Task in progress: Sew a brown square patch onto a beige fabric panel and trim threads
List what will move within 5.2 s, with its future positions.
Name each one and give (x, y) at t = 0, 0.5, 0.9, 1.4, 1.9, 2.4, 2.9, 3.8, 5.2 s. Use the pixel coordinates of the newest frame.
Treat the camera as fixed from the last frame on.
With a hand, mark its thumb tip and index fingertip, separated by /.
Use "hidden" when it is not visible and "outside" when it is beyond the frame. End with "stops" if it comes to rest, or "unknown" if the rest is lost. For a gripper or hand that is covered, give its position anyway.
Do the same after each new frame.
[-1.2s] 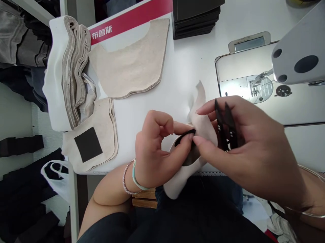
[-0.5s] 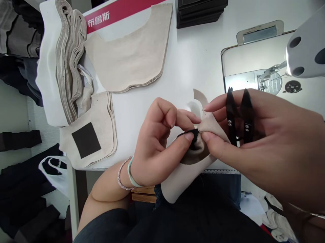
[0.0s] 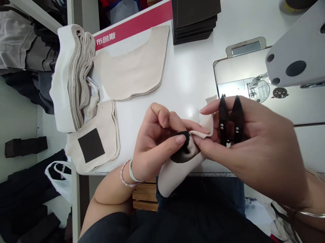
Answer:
beige fabric panel with brown patch: (188, 150) (189, 148) (188, 153) (184, 130) (184, 131) (183, 131) (184, 131) (181, 138) (183, 138)
black thread snips: (231, 122) (232, 126) (223, 127) (206, 148) (204, 147) (202, 147) (202, 145) (212, 134) (210, 137)
left hand: (188, 137)/(166, 130) (185, 137)/(163, 133) (191, 141)/(165, 137) (185, 134)/(161, 144) (184, 134)/(162, 142) (186, 134)/(162, 142) (186, 134)/(163, 143) (182, 133)/(166, 149) (183, 140)/(176, 145)
right hand: (197, 134)/(204, 117) (197, 135)/(202, 114) (201, 134)/(198, 125) (200, 153)/(213, 177) (196, 158)/(199, 168) (195, 154)/(203, 168) (197, 153)/(202, 167) (192, 140)/(193, 132) (204, 135)/(205, 145)

